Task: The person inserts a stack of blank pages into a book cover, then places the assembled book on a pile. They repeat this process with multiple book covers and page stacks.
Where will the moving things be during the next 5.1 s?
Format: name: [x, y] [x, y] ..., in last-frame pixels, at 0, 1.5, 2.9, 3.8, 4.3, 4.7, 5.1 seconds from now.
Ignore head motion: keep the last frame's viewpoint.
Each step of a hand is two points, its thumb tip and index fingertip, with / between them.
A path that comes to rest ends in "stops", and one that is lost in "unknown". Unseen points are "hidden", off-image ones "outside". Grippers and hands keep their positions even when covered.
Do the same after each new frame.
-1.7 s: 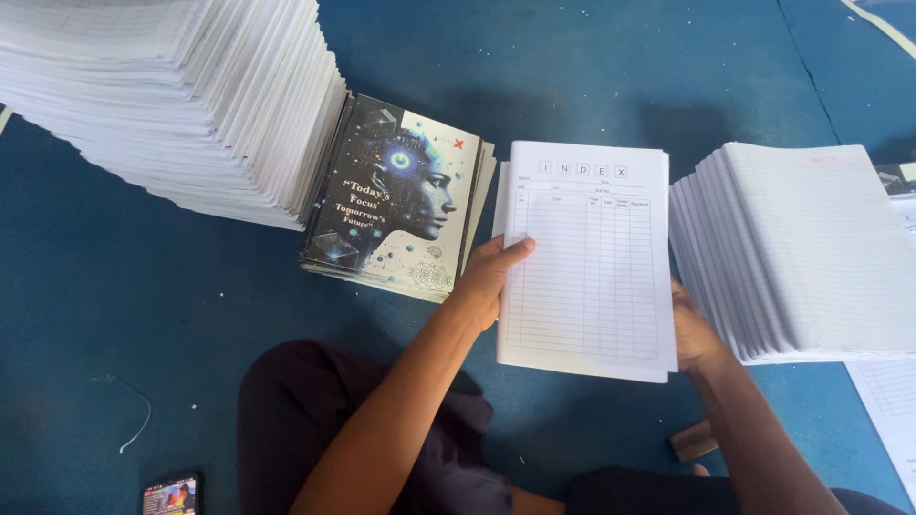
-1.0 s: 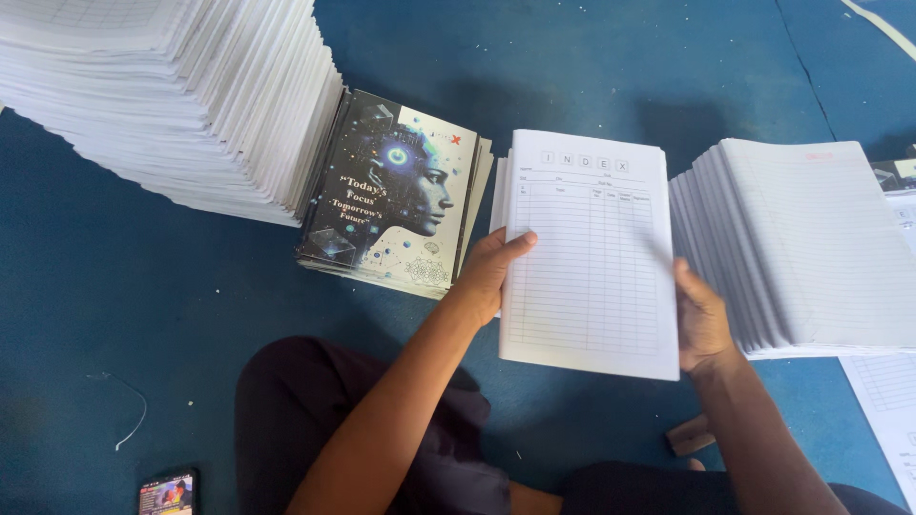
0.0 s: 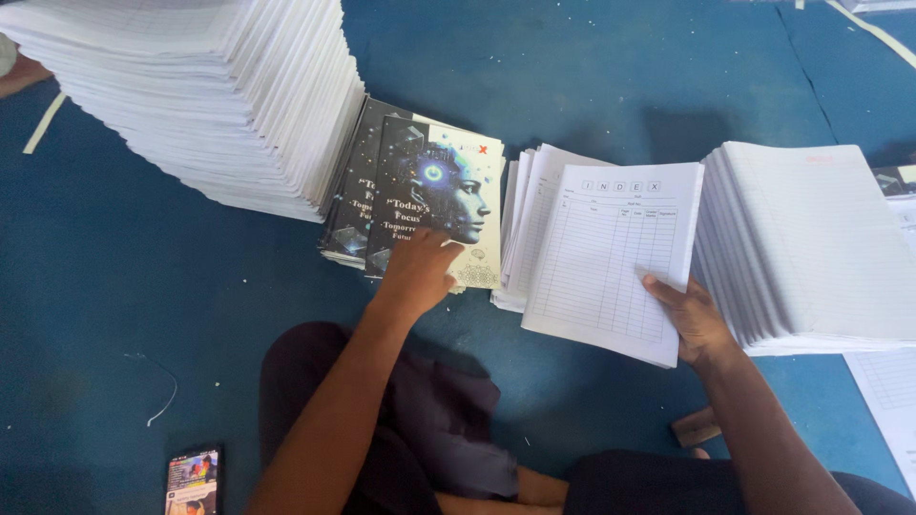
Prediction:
white page bundle with index front: [613, 262] [509, 197] [486, 193] [495, 195] [494, 199] [508, 202] [534, 192]
printed robot-face notebook cover: [435, 202] [431, 172] [486, 184] [495, 190] [494, 191] [511, 190] [535, 182]
left hand: [448, 282]/[458, 249] [464, 239]/[441, 212] [410, 212]/[398, 172] [420, 214]/[410, 169] [421, 212]/[410, 167] [439, 212]/[435, 181] [468, 203]/[476, 194]
right hand: [642, 281]/[656, 268] [516, 209]/[516, 193] [529, 222]/[526, 208] [544, 220]/[540, 206] [542, 219]/[536, 208] [557, 224]/[553, 212] [580, 228]/[581, 196]

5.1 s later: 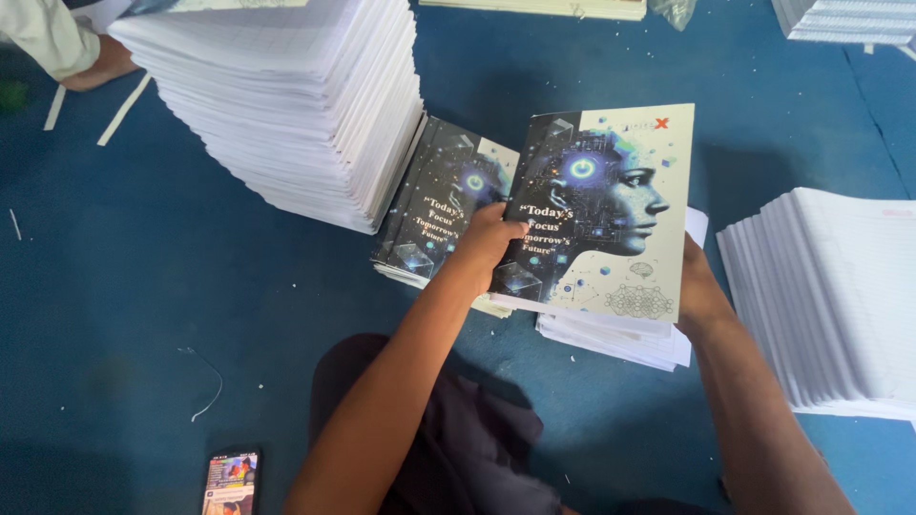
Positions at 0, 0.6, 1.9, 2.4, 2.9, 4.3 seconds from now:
white page bundle with index front: [593, 220] [621, 209] [614, 185] outside outside [287, 32]
printed robot-face notebook cover: [597, 210] [624, 200] [617, 173] outside outside [290, 21]
left hand: [527, 227]/[534, 218] [547, 218]/[556, 206] [550, 170]/[557, 164] outside outside [207, 2]/[200, 14]
right hand: [638, 259]/[640, 228] [674, 240]/[664, 222] [691, 214]/[691, 187] outside outside [344, 33]/[383, 21]

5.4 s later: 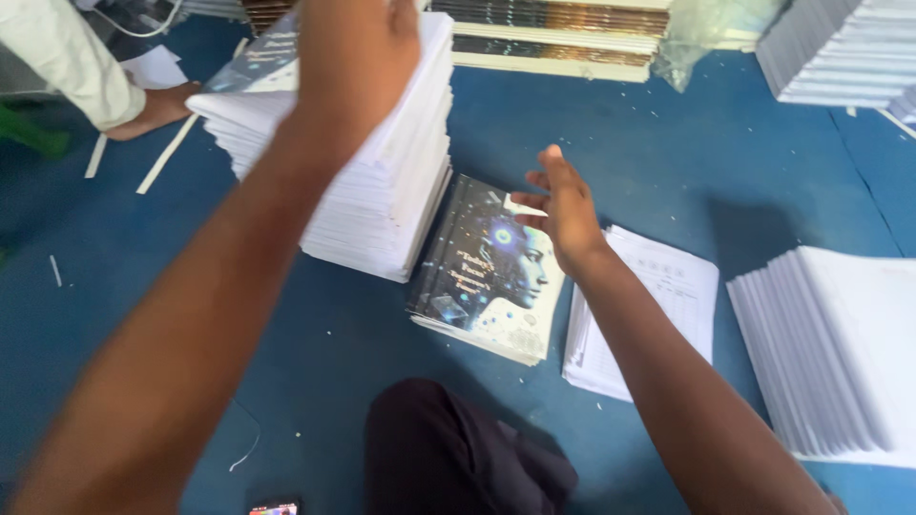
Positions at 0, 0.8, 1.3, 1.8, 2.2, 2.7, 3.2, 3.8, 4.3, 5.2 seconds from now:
folded white index sheet: [651, 315] [651, 315] [668, 310] [674, 301] [674, 313] [673, 311] [669, 316] [628, 304] stops
bundle of ruled pages: [873, 351] [873, 351] [873, 351] [873, 351] [873, 351] [873, 351] [873, 351] [873, 351] [873, 351] outside
left hand: outside [624, 370]/[627, 340] [618, 368]/[623, 360] [618, 349]/[606, 348] [623, 349]/[602, 348] [619, 345]/[605, 345] [619, 344]/[613, 340] [585, 367]/[583, 375] [613, 372]/[613, 398] [806, 359]/[790, 367]
right hand: [555, 152]/[544, 157] [701, 380]/[727, 374] [713, 383]/[725, 380] [757, 365]/[713, 378] [749, 368]/[718, 380] [739, 368]/[732, 385] [732, 368]/[706, 387] [746, 378]/[753, 375] [811, 365]/[830, 355] [842, 379]/[872, 368]

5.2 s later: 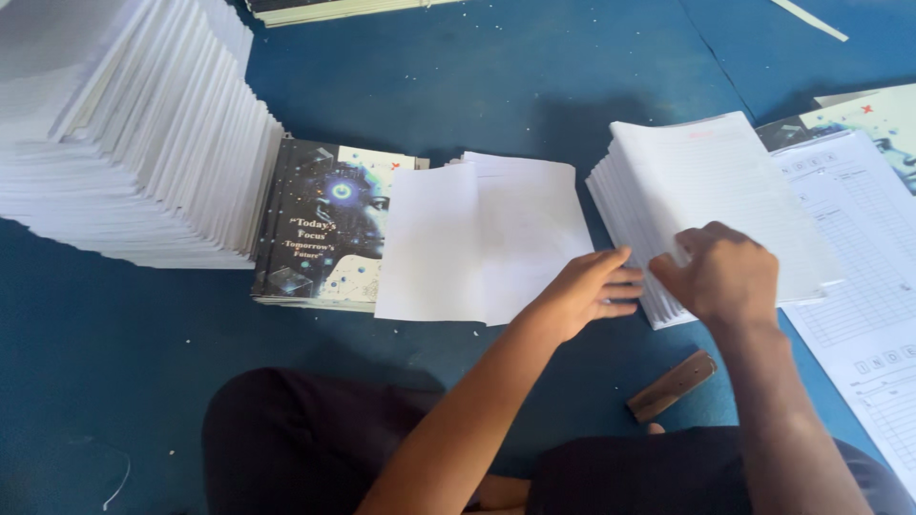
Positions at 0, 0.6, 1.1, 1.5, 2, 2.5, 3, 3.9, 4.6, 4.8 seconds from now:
folded white index sheet: [481, 240] [481, 240] [481, 240] [481, 240] [478, 239] [485, 241] [528, 243] [516, 253] stops
bundle of ruled pages: [716, 209] [668, 229] [659, 241] [605, 226] [543, 229] [543, 237] [540, 239] [524, 240] [512, 246] [509, 250]
left hand: [626, 249]/[626, 260] [621, 240]/[629, 244] [586, 241]/[595, 248] [505, 253]/[508, 257] [455, 325]/[432, 330] [449, 326]/[475, 281] [475, 300]/[476, 272] [441, 259]/[455, 251] [444, 257]/[440, 237] [442, 255]/[439, 234]
right hand: [659, 259]/[683, 242] [694, 240]/[732, 233] [704, 258]/[738, 247] [641, 255]/[656, 234] [574, 253]/[584, 231] [573, 263]/[587, 248] [578, 268]/[581, 248] [572, 273]/[575, 254] [564, 291]/[563, 252] [560, 290]/[559, 253]

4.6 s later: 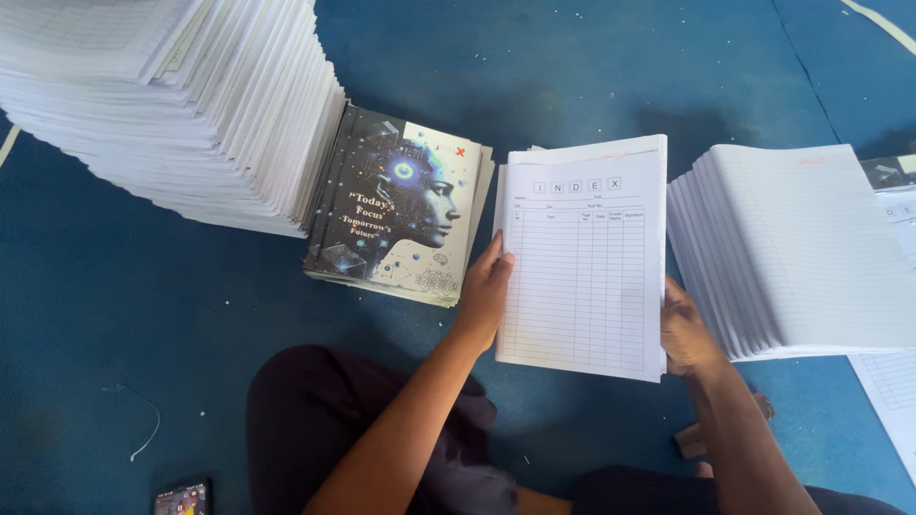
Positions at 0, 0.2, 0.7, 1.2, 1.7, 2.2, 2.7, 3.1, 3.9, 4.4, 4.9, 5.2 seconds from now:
folded white index sheet: [581, 265] [580, 262] [582, 264] [581, 270] [585, 266] [589, 275] [589, 278] [608, 283] [606, 282] [527, 238] [513, 199] [522, 204]
bundle of ruled pages: [585, 253] [583, 257] [583, 263] [582, 268] [586, 266] [589, 275] [590, 279] [610, 283] [607, 283] [527, 238] [511, 199] [521, 205]
printed robot-face notebook cover: [396, 202] [396, 202] [396, 202] [396, 202] [396, 202] [396, 202] [396, 202] [400, 204] [419, 198] [428, 177] [438, 195] [456, 206]
left hand: [511, 255]/[506, 233] [510, 254]/[505, 229] [510, 253]/[506, 226] [513, 257]/[524, 256] [532, 254]/[543, 254] [537, 257]/[550, 256] [536, 264]/[547, 262] [450, 301]/[431, 247] [431, 259]/[429, 259] [431, 258]/[411, 235] [480, 290]/[440, 257] [380, 222]/[342, 185]
right hand: [631, 307]/[632, 265] [628, 306]/[629, 266] [625, 313]/[627, 272] [625, 325]/[619, 284] [628, 296]/[622, 295] [689, 262]/[623, 276] [617, 301]/[621, 288] [636, 299]/[634, 282] [632, 296]/[631, 279] [539, 249]/[544, 234] [510, 212]/[507, 198] [542, 223]/[534, 199]

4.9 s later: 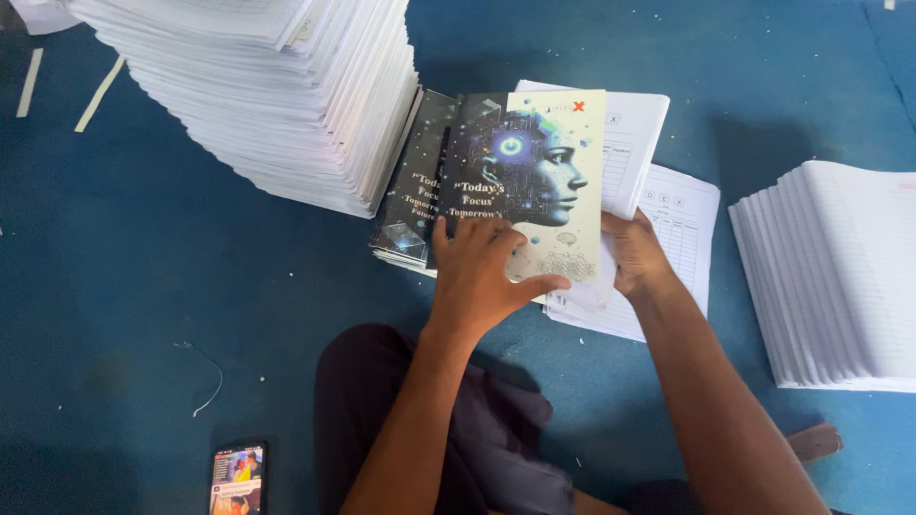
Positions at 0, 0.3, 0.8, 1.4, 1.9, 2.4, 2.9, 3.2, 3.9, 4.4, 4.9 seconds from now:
folded white index sheet: [587, 197] [599, 204] [586, 228] [619, 258] [623, 265] [623, 256] [625, 261] [622, 244] [650, 170] [650, 74] [636, 73]
bundle of ruled pages: [588, 197] [600, 204] [586, 228] [619, 258] [623, 265] [623, 256] [625, 261] [622, 244] [650, 170] [650, 74] [636, 73]
printed robot-face notebook cover: [518, 186] [534, 199] [583, 237] [620, 257] [629, 254] [628, 246] [630, 250] [625, 233] [655, 158] [652, 63] [638, 64]
left hand: [556, 282]/[520, 245] [469, 205]/[436, 166] [495, 217]/[489, 181] [538, 231]/[535, 197] [547, 231]/[542, 195] [562, 241]/[566, 217] [572, 249]/[573, 224] [567, 236]/[570, 213] [575, 169]/[574, 160] [568, 171]/[566, 172] [571, 176]/[570, 179]
right hand: [588, 209]/[582, 196] [622, 223]/[613, 200] [647, 240]/[641, 225] [677, 277]/[675, 258] [679, 280]/[675, 270] [681, 276]/[674, 263] [675, 285]/[672, 258] [742, 251]/[687, 253] [697, 234]/[683, 220] [684, 110]/[679, 105] [666, 108]/[668, 102]

